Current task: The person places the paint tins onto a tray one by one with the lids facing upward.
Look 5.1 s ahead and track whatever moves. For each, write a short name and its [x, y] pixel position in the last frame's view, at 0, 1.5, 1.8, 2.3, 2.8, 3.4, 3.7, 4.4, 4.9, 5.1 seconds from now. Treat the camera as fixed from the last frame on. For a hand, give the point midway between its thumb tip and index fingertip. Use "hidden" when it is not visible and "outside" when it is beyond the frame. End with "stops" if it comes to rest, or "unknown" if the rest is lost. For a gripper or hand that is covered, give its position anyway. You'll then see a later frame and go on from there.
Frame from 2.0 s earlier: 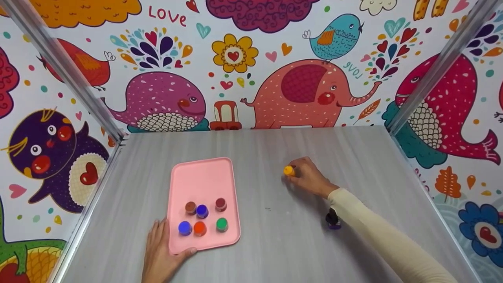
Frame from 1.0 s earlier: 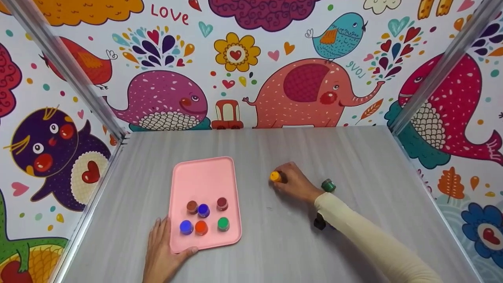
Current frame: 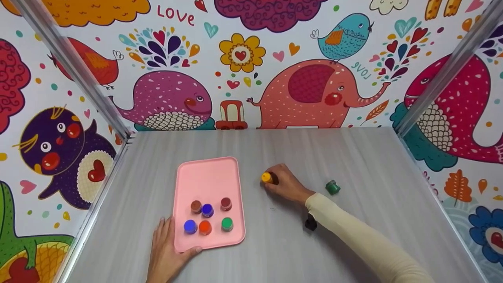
yellow paint tin: [267, 178] [236, 181] [233, 182] [227, 187] stops
right hand: [263, 184] [232, 188] [228, 190] [223, 194] [223, 194] [242, 188] [257, 182] [278, 181] [297, 182] [304, 185]

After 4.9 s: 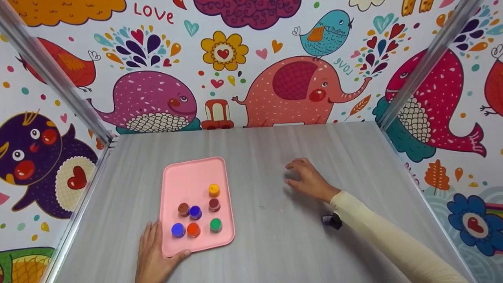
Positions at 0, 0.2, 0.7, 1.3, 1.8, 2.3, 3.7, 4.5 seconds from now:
dark green paint tin: [319, 182] [319, 182] [319, 182] [321, 181] [321, 182] [320, 182] [313, 178] [298, 180]
right hand: [285, 179] [292, 182] [306, 182] [315, 184] [318, 185] [317, 187] [310, 182] [295, 184]

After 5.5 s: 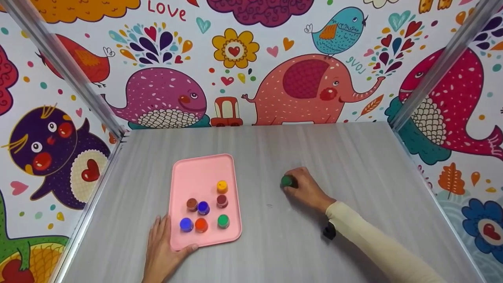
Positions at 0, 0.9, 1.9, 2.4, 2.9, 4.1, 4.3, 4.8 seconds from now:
dark green paint tin: [288, 182] [258, 181] [225, 177] [213, 178] [201, 183] [199, 188] stops
right hand: [284, 187] [254, 186] [221, 184] [209, 184] [198, 189] [211, 185] [218, 184] [241, 180]

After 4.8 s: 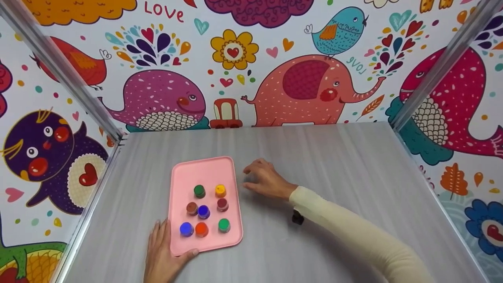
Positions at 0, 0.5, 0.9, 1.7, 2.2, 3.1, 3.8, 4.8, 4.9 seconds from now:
purple paint tin: [337, 220] [337, 220] [337, 220] [337, 220] [337, 220] [337, 222] [337, 224] [330, 219] [327, 218]
right hand: [242, 184] [266, 184] [282, 186] [312, 198] [325, 208] [337, 220] [337, 225] [327, 224] [325, 223]

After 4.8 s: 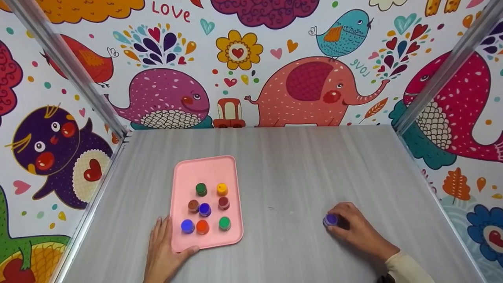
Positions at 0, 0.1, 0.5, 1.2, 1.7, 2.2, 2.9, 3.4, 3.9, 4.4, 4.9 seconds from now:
purple paint tin: [330, 220] [328, 219] [319, 214] [302, 205] [288, 202] [271, 196] [250, 187] [239, 181] [228, 177] [224, 177] [224, 177]
right hand: [327, 226] [325, 224] [317, 219] [300, 211] [285, 208] [269, 201] [247, 192] [235, 186] [224, 181] [220, 182] [229, 180]

